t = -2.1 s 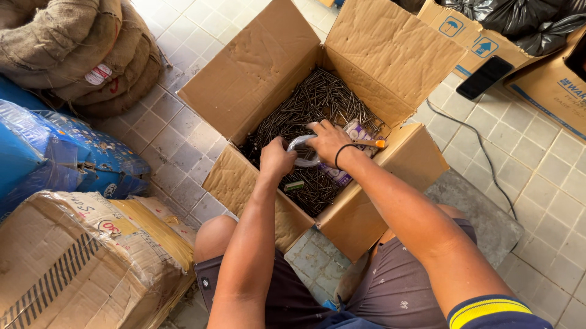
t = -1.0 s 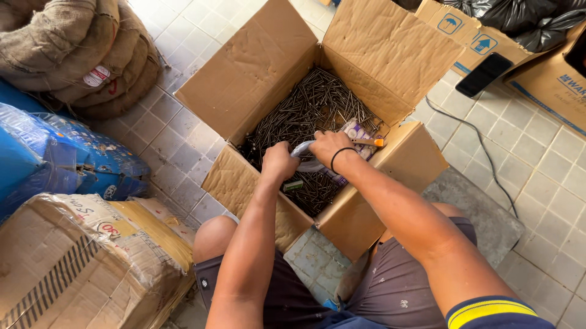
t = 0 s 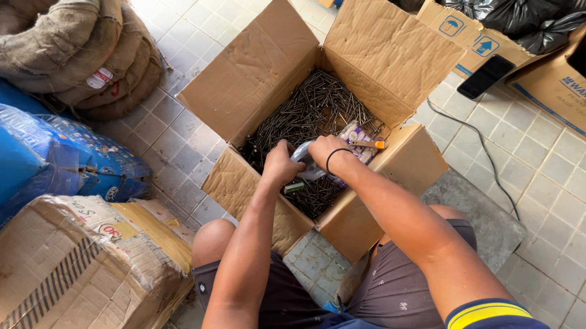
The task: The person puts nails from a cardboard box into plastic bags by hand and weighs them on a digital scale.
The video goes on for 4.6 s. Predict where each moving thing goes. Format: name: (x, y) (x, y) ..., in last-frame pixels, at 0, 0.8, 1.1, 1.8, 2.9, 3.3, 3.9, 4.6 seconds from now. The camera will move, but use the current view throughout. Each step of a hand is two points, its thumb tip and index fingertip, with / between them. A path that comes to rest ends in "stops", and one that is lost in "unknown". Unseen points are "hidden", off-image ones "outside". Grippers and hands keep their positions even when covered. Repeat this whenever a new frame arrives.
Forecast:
handful of dark nails: hidden hidden hidden (324, 125) (297, 127) (299, 126) (291, 131) (318, 128)
left hand: (305, 170)/(294, 157) (297, 172)/(289, 163) (297, 172)/(291, 163) (290, 155)/(283, 132) (295, 155)/(292, 129) (269, 115)/(272, 112) (281, 114)/(292, 108) (301, 151)/(283, 154)
right hand: (317, 155)/(316, 160) (295, 134)/(298, 119) (302, 129)/(305, 128) (321, 136)/(317, 136) (291, 135)/(295, 139) (303, 137)/(301, 143) (281, 151)/(287, 145) (311, 136)/(319, 136)

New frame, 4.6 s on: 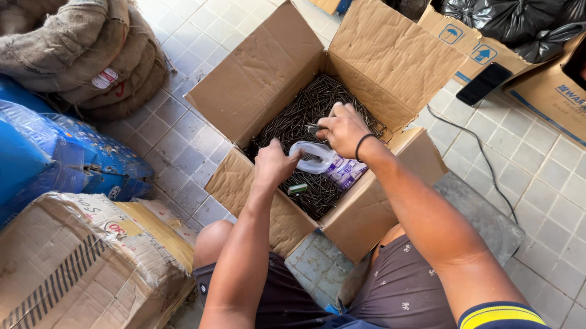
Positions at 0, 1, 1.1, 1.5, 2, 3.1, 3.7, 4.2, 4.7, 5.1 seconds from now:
handful of dark nails: hidden hidden hidden hidden hidden hidden (323, 121) (331, 116) (325, 110) (298, 118)
left hand: (302, 152)/(284, 155) (292, 158)/(289, 148) (293, 158)/(289, 148) (300, 162)/(295, 154) (305, 172)/(296, 166) (291, 159)/(287, 154) (289, 153)/(288, 150) (292, 153)/(289, 149) (300, 126)/(286, 114) (280, 104)/(299, 94)
right hand: (312, 137)/(319, 137) (304, 156)/(303, 161) (305, 154)/(303, 161) (317, 157)/(318, 162) (331, 132)/(323, 122) (312, 142)/(314, 142) (315, 135)/(322, 140) (322, 114)/(321, 119) (317, 115)/(313, 111) (294, 129)/(291, 130)

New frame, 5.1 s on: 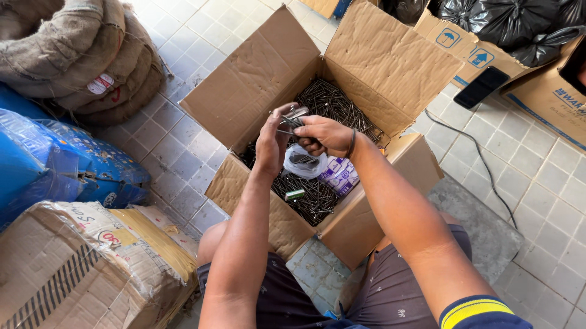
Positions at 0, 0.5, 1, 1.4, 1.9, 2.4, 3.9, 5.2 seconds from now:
handful of dark nails: (296, 123) (288, 123) (284, 120) (281, 123) (275, 122) (280, 125) (307, 110) (286, 137)
left hand: (278, 109)/(297, 99) (283, 111)/(299, 110) (278, 112)/(284, 108) (278, 116)/(289, 110) (270, 117)/(282, 111) (269, 115)/(279, 114) (304, 149)/(304, 127) (282, 116)/(295, 113)
right hand: (292, 134)/(289, 135) (283, 140)/(288, 143) (290, 132)/(288, 115) (283, 131)/(282, 119) (275, 138)/(280, 133) (285, 134)/(295, 122) (296, 106)/(302, 116) (268, 138)/(271, 146)

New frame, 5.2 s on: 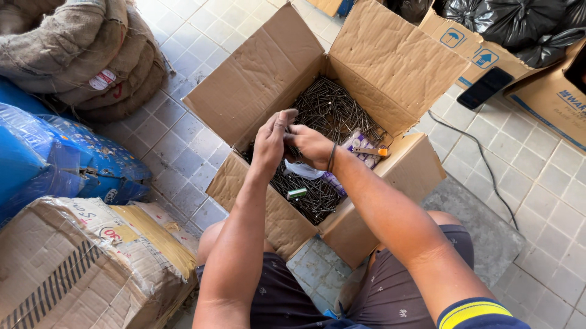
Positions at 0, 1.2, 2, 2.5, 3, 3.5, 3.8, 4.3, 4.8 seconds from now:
small clear plastic bag: (303, 169) (305, 170) (305, 161) (307, 159) (307, 158) (308, 157) (307, 160) (308, 163) (308, 156)
handful of dark nails: (289, 135) (298, 150) (305, 153) hidden hidden hidden hidden hidden hidden
left hand: (285, 114)/(299, 112) (301, 166)/(290, 171) (301, 152)/(293, 153) (303, 153)/(290, 152) (299, 158)/(288, 154) (304, 162)/(292, 157) (301, 165)/(291, 160) (298, 170)/(293, 164) (294, 159)/(289, 156)
right hand: (271, 136)/(273, 144) (293, 162)/(292, 165) (306, 163)/(301, 159) (312, 165)/(310, 166) (310, 158)/(311, 162) (311, 154)/(313, 160) (307, 158)/(306, 166) (306, 163)/(309, 170) (302, 153)/(302, 164)

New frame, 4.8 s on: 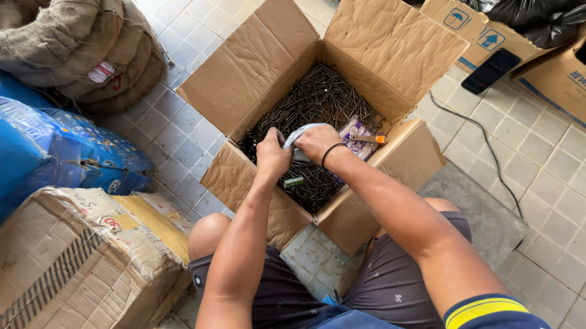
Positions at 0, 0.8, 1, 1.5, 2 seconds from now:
left hand: (291, 148)/(286, 145) (291, 153)/(285, 148) (285, 148)/(278, 144) (304, 136)/(296, 132) (305, 141)/(302, 140)
right hand: (299, 142)/(299, 153) (297, 158)/(292, 156) (289, 126)/(292, 120) (311, 134)/(306, 120) (312, 151)/(316, 138)

